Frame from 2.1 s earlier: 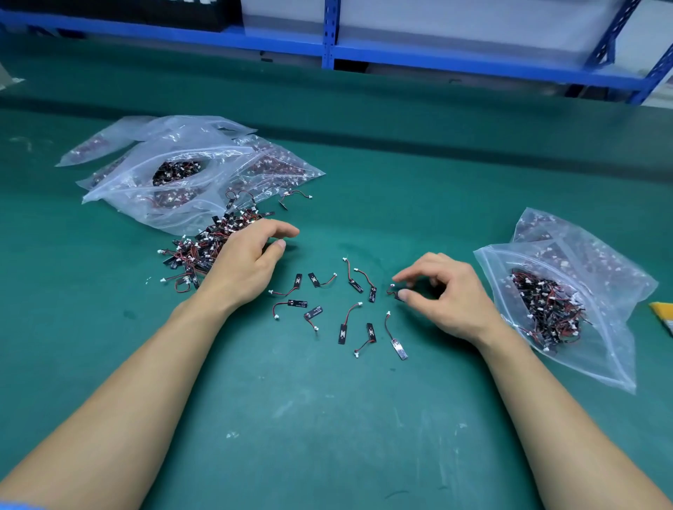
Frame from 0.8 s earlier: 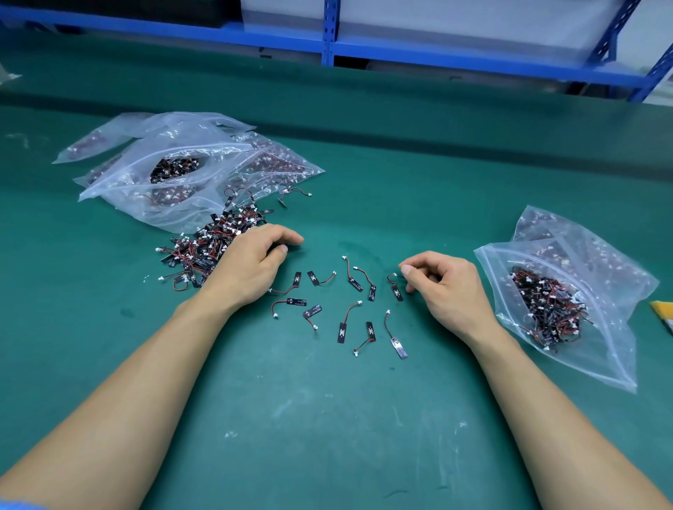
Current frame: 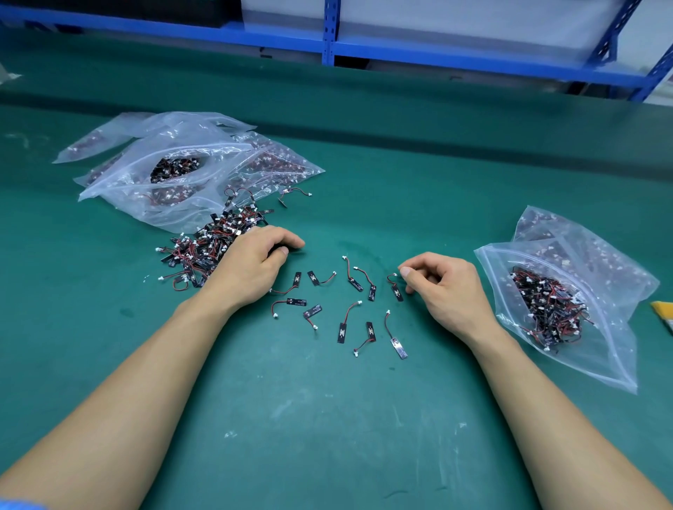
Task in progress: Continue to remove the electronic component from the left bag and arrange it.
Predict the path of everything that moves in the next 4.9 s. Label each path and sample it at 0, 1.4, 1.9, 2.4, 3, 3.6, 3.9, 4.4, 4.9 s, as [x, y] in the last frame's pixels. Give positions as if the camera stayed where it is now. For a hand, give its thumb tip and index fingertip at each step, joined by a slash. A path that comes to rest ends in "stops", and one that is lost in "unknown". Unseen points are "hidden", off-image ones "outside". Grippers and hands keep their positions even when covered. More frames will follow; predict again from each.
bunch of small wired components: [339, 306] [339, 306] [339, 306] [339, 306] [339, 306] [339, 306] [352, 304] [362, 299] [363, 299]
left hand: [281, 248]/[300, 243] [283, 246]/[300, 244] [283, 246]/[301, 240] [283, 247]/[301, 241] [283, 247]/[301, 242] [283, 244]/[301, 242] [349, 317]/[341, 248] [389, 300]/[382, 297] [393, 331]/[388, 280]
right hand: [403, 269]/[401, 276] [403, 269]/[400, 277] [403, 269]/[400, 278] [403, 270]/[400, 278] [403, 270]/[400, 278] [403, 269]/[400, 278] [411, 257]/[408, 267] [416, 252]/[410, 255] [412, 259]/[406, 258]

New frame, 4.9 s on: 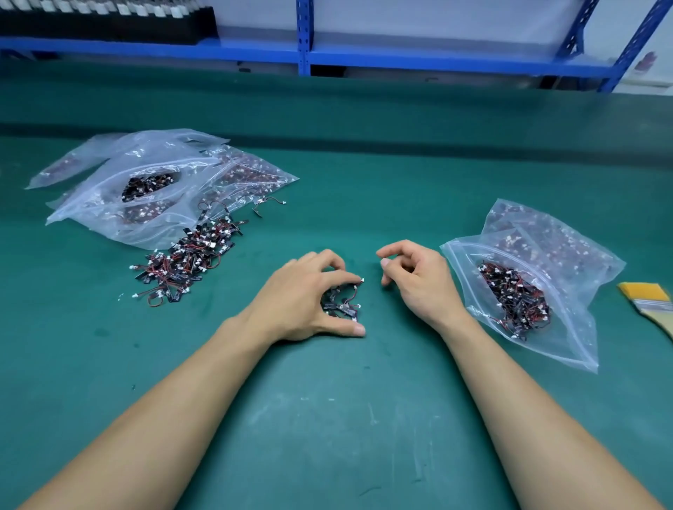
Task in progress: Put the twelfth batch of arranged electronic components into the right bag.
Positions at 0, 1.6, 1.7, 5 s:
open clear zip bag of components: [517, 301] [536, 293] [536, 295] [548, 210]
bunch of small wired components: [340, 302] [520, 266] [518, 275] hidden
left hand: [366, 331]/[361, 281] [549, 253]/[533, 254] [523, 252]/[527, 254] [512, 237]/[533, 193]

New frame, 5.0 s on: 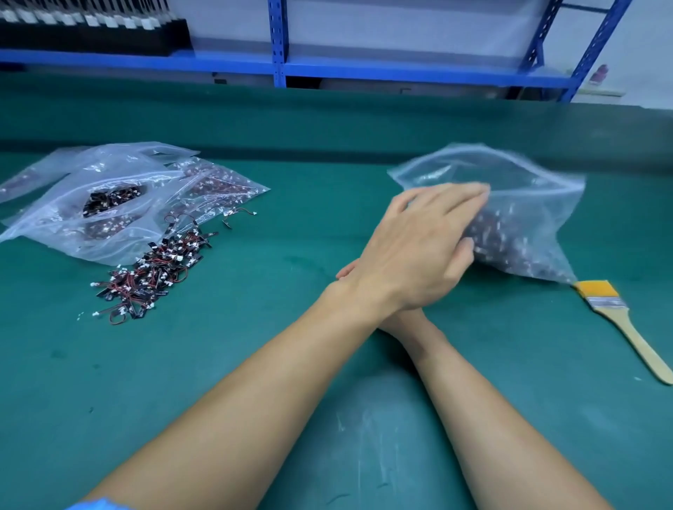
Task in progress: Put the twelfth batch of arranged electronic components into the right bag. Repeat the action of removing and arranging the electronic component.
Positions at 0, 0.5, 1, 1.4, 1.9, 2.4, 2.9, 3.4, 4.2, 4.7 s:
open clear zip bag of components: [494, 216] [436, 261] [443, 266] [434, 273] [480, 283] [477, 288] stops
small black board with red wire: hidden hidden hidden hidden hidden hidden [299, 260] [328, 271] [335, 282] [336, 285]
small black board with red wire: hidden hidden hidden hidden hidden [294, 275] [293, 274] [293, 274] [309, 288] [319, 298]
left hand: [464, 242]/[482, 200] [420, 296]/[428, 290] [321, 278]/[326, 263] [266, 264]/[234, 242] [306, 304]/[310, 267] [281, 277]/[260, 246] [261, 287]/[248, 252] [290, 298]/[287, 260] [309, 306]/[311, 277] [295, 299]/[299, 295]

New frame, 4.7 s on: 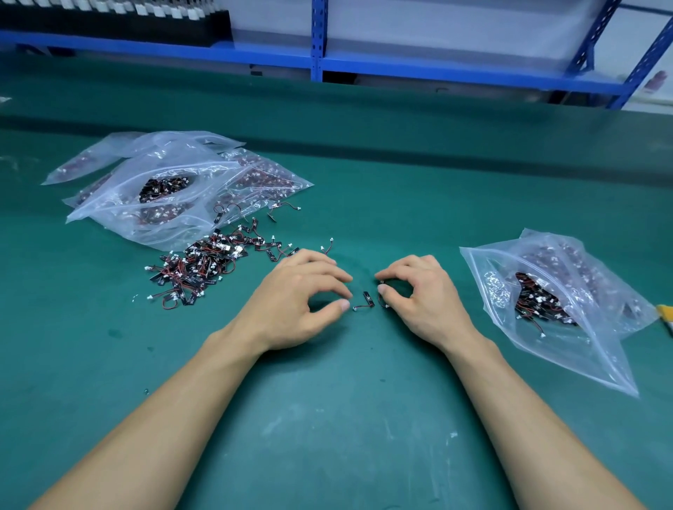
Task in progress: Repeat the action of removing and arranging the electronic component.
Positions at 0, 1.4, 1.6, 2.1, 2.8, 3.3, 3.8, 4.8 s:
small black board with red wire: [368, 300] [376, 287] stops
small black board with red wire: [343, 300] [356, 300] stops
small black board with red wire: hidden hidden [315, 272] [305, 276] [305, 276] [310, 281] [313, 293] [313, 293]
small black board with red wire: hidden hidden hidden hidden hidden hidden [290, 275] [300, 290]
left hand: [346, 300]/[348, 295] [313, 286]/[334, 252] [304, 287]/[325, 257] [289, 267]/[301, 243] [298, 275]/[306, 263] [307, 283]/[310, 277] [290, 277]/[299, 265] [270, 244]/[279, 241]
right hand: [382, 285]/[376, 278] [391, 271]/[382, 267] [388, 277]/[382, 269] [386, 282]/[382, 272] [387, 282]/[381, 272] [361, 300]/[371, 274] [379, 276]/[379, 271] [386, 267]/[383, 274]

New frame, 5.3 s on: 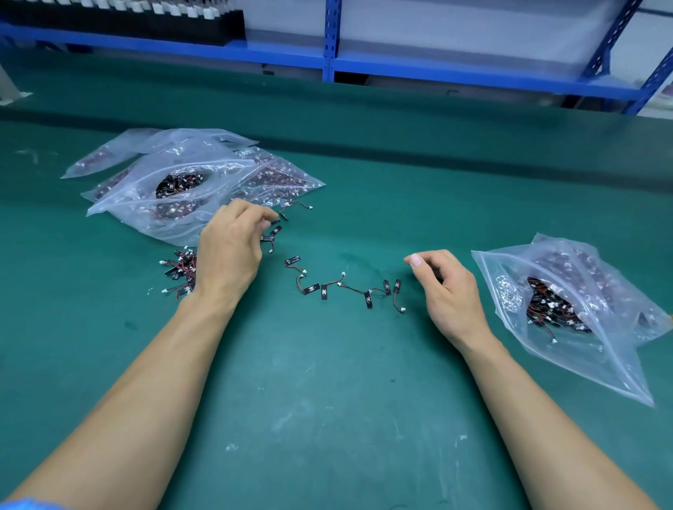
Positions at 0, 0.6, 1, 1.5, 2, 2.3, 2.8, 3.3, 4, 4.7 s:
small black board with red wire: [292, 260] [292, 260] [292, 260] [285, 258] [286, 255] [287, 255] [276, 253] [312, 274] [325, 326] [307, 341]
left hand: [260, 222]/[270, 218] [261, 225]/[274, 213] [260, 235]/[272, 229] [275, 257]/[288, 250] [273, 248]/[277, 246] [281, 257]/[291, 236] [266, 253]/[274, 242] [315, 276]/[333, 267] [326, 321]/[333, 313] [260, 263]/[283, 235]

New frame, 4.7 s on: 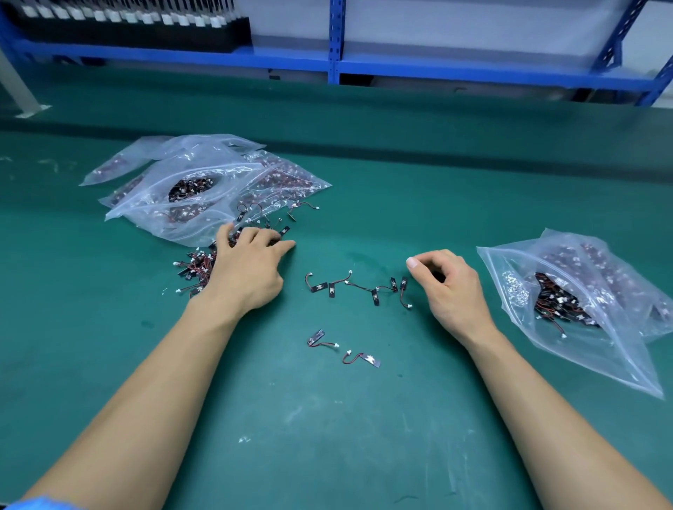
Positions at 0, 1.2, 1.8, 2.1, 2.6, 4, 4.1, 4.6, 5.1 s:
small black board with red wire: hidden [327, 268] [398, 338] [409, 342] stops
small black board with red wire: hidden hidden hidden [388, 324] [398, 339] [394, 358] stops
small black board with red wire: hidden hidden [322, 296] [322, 296] [322, 296] [315, 292] [313, 279] [313, 278] [313, 333]
left hand: [269, 263]/[291, 235] [347, 264]/[352, 259] [409, 325]/[418, 307] [409, 326]/[402, 327] [426, 347]/[411, 327] [304, 267]/[297, 241] [302, 262]/[294, 232] [304, 264]/[296, 232] [301, 299]/[301, 296]

